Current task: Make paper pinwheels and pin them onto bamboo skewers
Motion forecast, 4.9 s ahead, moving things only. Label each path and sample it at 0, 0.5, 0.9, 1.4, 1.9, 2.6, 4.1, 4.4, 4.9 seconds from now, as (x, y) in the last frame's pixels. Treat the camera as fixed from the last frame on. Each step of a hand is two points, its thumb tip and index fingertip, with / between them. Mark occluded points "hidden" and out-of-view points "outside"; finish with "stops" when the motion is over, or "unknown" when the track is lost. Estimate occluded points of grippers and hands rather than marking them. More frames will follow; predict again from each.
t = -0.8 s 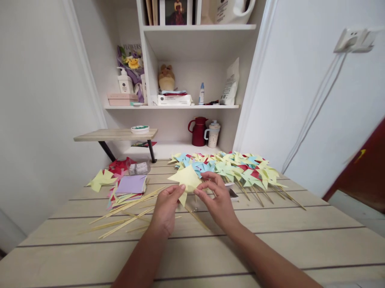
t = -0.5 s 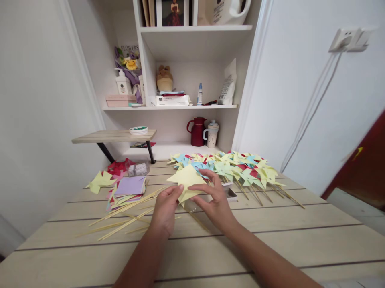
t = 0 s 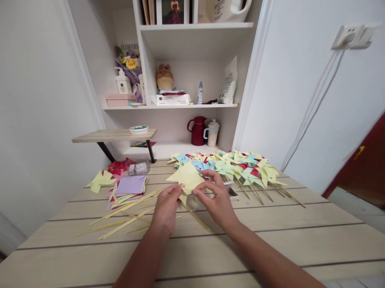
pale yellow folded paper pinwheel: (186, 178) (187, 178) (188, 177) (187, 178) (186, 178) (195, 186) stops
left hand: (186, 185)/(186, 186) (187, 185)/(186, 185) (189, 186)/(184, 186) (191, 187)/(190, 187) (190, 187)/(188, 189) (195, 191)/(193, 195) (199, 189)/(199, 192) (197, 191)/(198, 194) (197, 188)/(195, 187)
right hand: (194, 190)/(195, 193) (196, 189)/(200, 194) (198, 188)/(201, 193) (198, 188)/(202, 194) (200, 184)/(201, 184) (198, 189)/(197, 188) (202, 180)/(199, 179) (199, 182)/(196, 179) (199, 182)/(198, 180)

